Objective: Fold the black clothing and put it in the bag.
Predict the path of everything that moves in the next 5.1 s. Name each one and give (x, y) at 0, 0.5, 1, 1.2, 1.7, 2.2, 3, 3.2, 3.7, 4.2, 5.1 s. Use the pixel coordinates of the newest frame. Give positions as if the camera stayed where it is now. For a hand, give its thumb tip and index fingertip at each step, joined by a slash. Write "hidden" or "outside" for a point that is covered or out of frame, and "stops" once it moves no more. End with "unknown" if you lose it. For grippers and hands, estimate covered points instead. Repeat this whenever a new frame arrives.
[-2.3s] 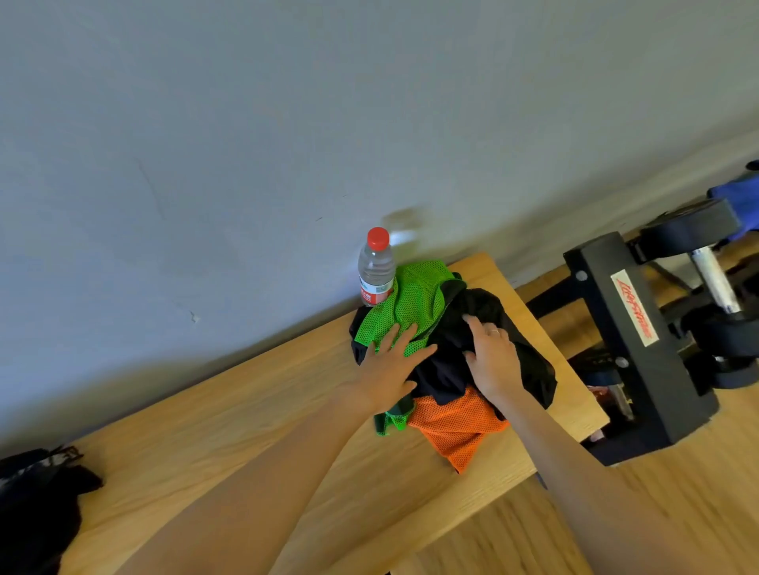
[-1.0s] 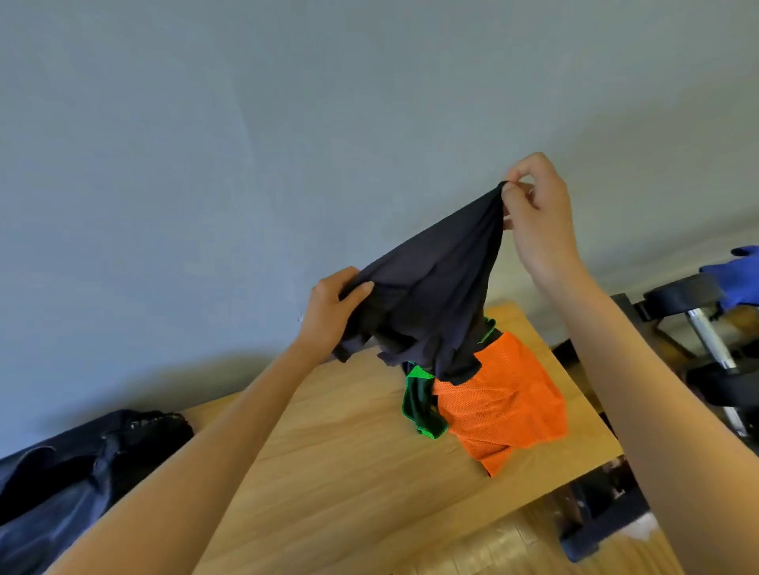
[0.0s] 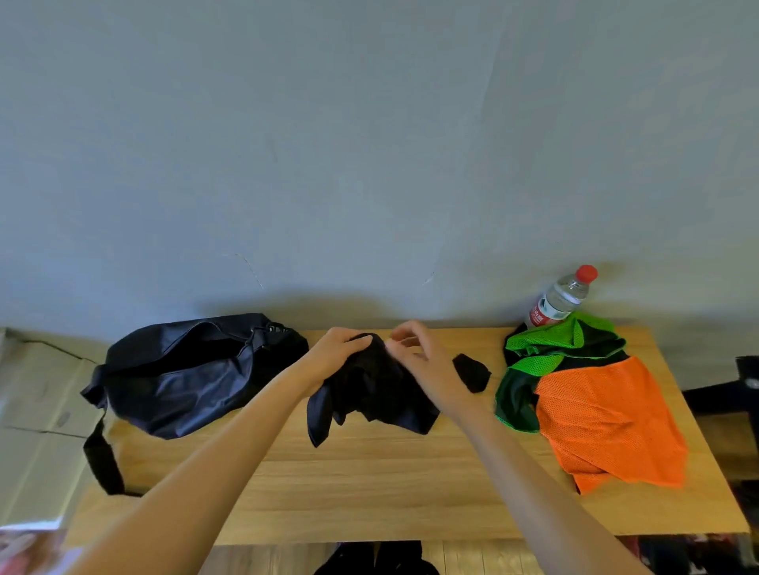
black sleeveless top: (377, 389) (392, 371) (398, 356) (399, 355) (402, 338) (399, 323) (397, 318) (398, 308) (387, 295) (408, 245) (414, 405)
left hand: (371, 338)/(378, 351) (369, 365)/(374, 345) (335, 319)/(333, 319) (326, 311)/(327, 303) (307, 270)/(299, 271) (282, 258)/(273, 256) (262, 254)/(265, 242) (254, 241)/(256, 228) (219, 197)/(221, 188) (164, 31)/(156, 20) (279, 411)/(287, 405)
right hand: (383, 344)/(388, 338) (417, 320)/(407, 328) (425, 300)/(433, 309) (431, 308)/(442, 312) (495, 301)/(473, 293) (545, 287)/(529, 296) (556, 273)/(551, 266) (568, 254)/(567, 236) (593, 219)/(601, 218) (686, 85)/(735, 71) (542, 418)/(553, 411)

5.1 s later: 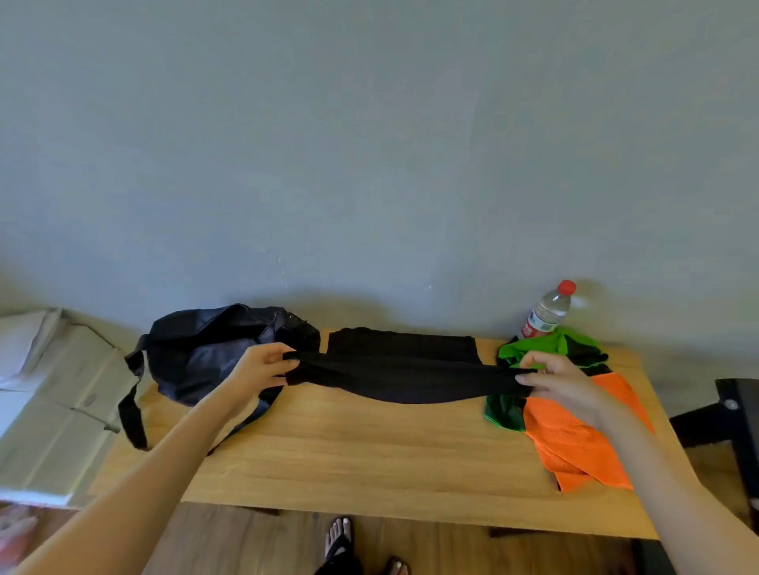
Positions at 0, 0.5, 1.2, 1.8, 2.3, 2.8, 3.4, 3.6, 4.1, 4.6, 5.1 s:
black sleeveless top: (406, 368) (399, 398) (396, 410) (398, 409) (398, 411) (399, 405) (408, 354) (415, 320) (417, 287) (396, 383) (395, 423)
left hand: (295, 365)/(302, 360) (303, 445)/(309, 443) (303, 456)/(299, 461) (338, 349)/(337, 333) (332, 342)/(327, 336) (335, 333)/(334, 326) (318, 295)/(323, 288) (312, 266)/(324, 262) (285, 254)/(291, 252) (276, 410)/(282, 407) (284, 432)/(290, 432)
right hand: (511, 384)/(521, 379) (486, 459)/(488, 456) (471, 475)/(478, 481) (472, 361)/(473, 354) (470, 357)/(477, 352) (472, 350)/(475, 344) (509, 314)/(508, 310) (526, 288)/(527, 285) (552, 275)/(553, 271) (527, 410)/(525, 409) (510, 430)/(509, 432)

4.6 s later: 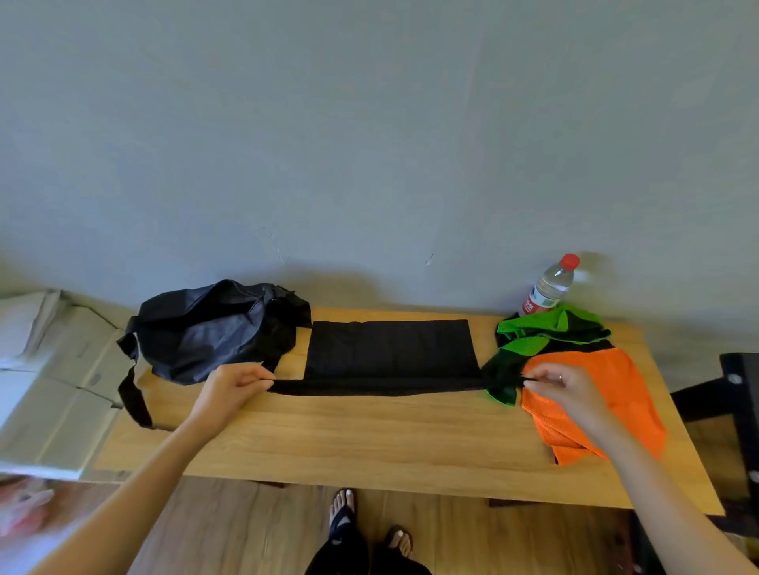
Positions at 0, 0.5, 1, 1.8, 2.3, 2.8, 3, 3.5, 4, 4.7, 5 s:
black sleeveless top: (391, 359) (391, 398) (390, 379) (393, 380) (396, 374) (393, 374) (392, 375) (394, 371) (364, 357) (338, 364) (335, 362)
left hand: (270, 386)/(276, 383) (280, 408)/(285, 408) (299, 351)/(301, 353) (348, 386)/(349, 356) (368, 377)/(374, 336) (464, 443)/(466, 417) (473, 447)/(471, 426) (456, 416)/(459, 408) (384, 388)/(397, 384) (296, 392)/(302, 381) (297, 378)/(303, 360)
right hand: (525, 385)/(523, 384) (507, 405)/(506, 407) (477, 351)/(476, 352) (438, 357)/(435, 332) (428, 396)/(428, 358) (472, 367)/(476, 353) (475, 369)/(483, 360) (472, 360)/(475, 356) (423, 323)/(414, 318) (322, 325)/(326, 319) (331, 338)/(333, 319)

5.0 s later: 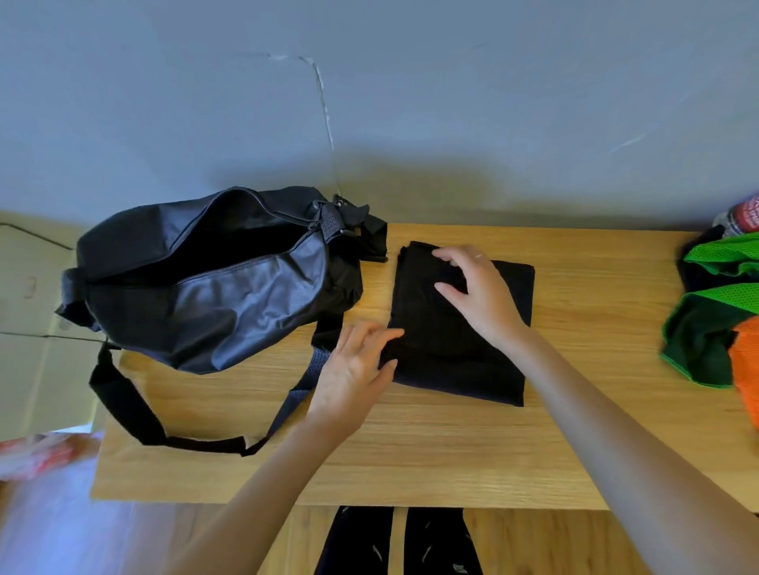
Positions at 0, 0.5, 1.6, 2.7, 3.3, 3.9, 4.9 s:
black sleeveless top: (453, 330) (475, 332) (520, 347) (533, 376) (529, 378) (541, 384) (490, 336)
left hand: (392, 360)/(397, 328) (444, 362)/(460, 311) (478, 283)/(473, 269) (468, 395)/(481, 384) (483, 368)/(484, 335) (485, 376)/(473, 355) (407, 369)/(406, 293)
right hand: (436, 284)/(435, 251) (490, 352)/(486, 303) (571, 291)/(576, 284) (596, 411)/(599, 403) (588, 375)/(607, 344) (598, 375)/(620, 362) (564, 360)/(571, 291)

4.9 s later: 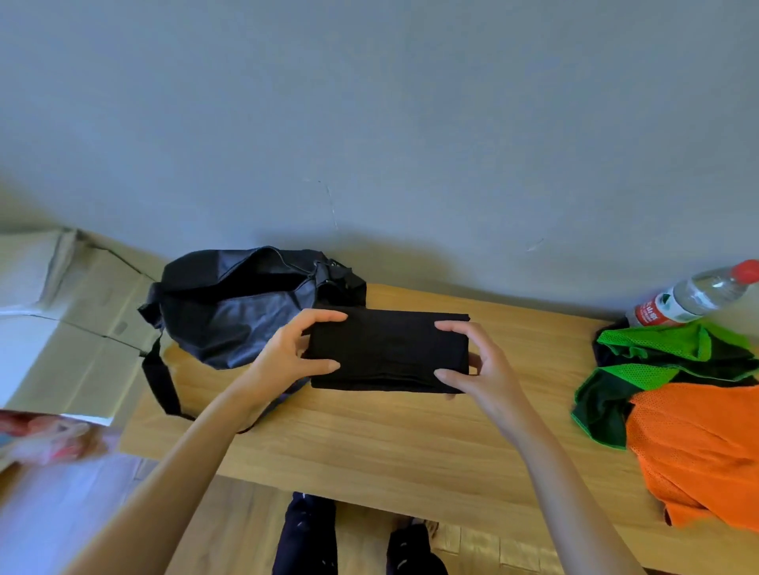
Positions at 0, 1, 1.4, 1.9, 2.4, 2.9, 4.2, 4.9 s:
black sleeveless top: (389, 350) (231, 271) (245, 287) (256, 295) (251, 284) (248, 288) stops
black duffel bag: (247, 302) (247, 302) (247, 302) (247, 302) (247, 302) (267, 310) (262, 305) (273, 293)
left hand: (339, 364)/(344, 318) (200, 287)/(204, 255) (212, 300)/(222, 269) (226, 305)/(235, 277) (229, 301)/(235, 266) (271, 329)/(284, 302) (252, 326)/(260, 310) (268, 306)/(278, 277)
right hand: (434, 373)/(435, 328) (268, 277)/(263, 249) (281, 294)/(276, 272) (291, 301)/(288, 281) (298, 288)/(289, 264) (324, 294)/(324, 271) (283, 277)/(273, 251) (285, 276)/(279, 244)

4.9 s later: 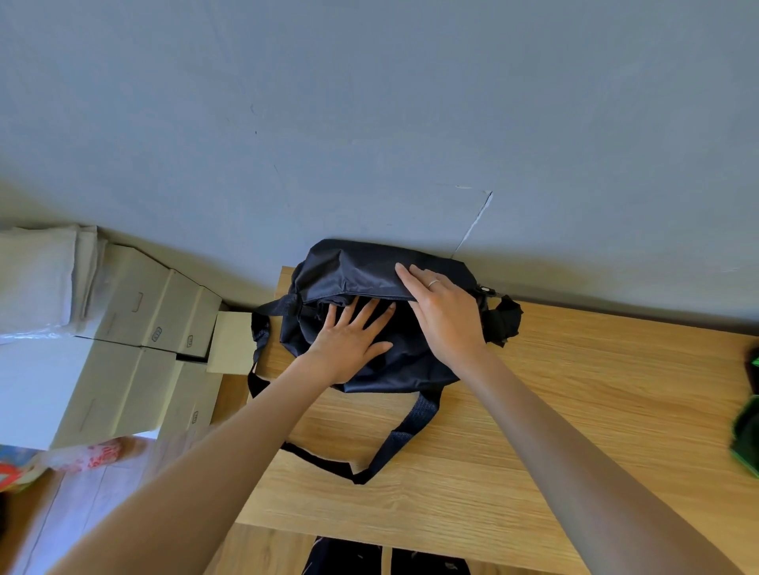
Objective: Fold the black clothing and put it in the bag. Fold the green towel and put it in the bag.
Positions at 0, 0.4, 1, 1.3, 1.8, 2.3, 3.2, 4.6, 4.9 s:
black duffel bag: (382, 318) (385, 318) (377, 316) (382, 316) (381, 319) (377, 327) (387, 342) (732, 377) (732, 377)
green mesh towel: (747, 421) (747, 421) (747, 421) (747, 421) (747, 421) (747, 421) (747, 421) outside outside
left hand: (391, 343)/(392, 301) (407, 355)/(407, 318) (321, 361)/(332, 327) (363, 367)/(373, 322) (353, 353)/(359, 333) (341, 372)/(349, 354) (426, 372)/(451, 331) outside outside
right hand: (412, 305)/(406, 266) (403, 295)/(396, 259) (419, 349)/(396, 333) (437, 377)/(428, 336) (428, 355)/(413, 343) (368, 355)/(359, 341) (510, 386)/(490, 335) outside outside

